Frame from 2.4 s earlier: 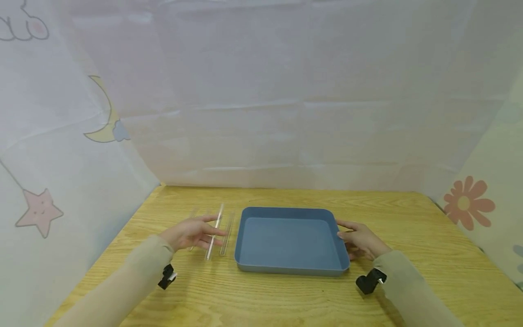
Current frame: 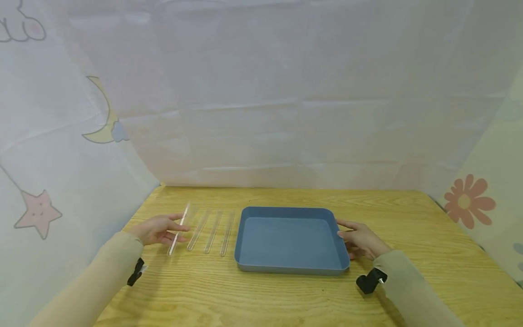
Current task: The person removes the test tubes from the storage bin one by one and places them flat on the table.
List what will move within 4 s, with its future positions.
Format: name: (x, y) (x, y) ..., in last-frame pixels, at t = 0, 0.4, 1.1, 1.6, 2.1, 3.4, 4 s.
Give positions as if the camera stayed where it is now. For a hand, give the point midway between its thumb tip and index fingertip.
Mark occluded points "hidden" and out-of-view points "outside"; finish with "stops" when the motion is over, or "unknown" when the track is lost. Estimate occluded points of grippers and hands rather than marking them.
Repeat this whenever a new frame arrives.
clear test tube: (180, 229) (174, 227) stops
left hand: (187, 222) (182, 221) (177, 220) (179, 219) (177, 220) stops

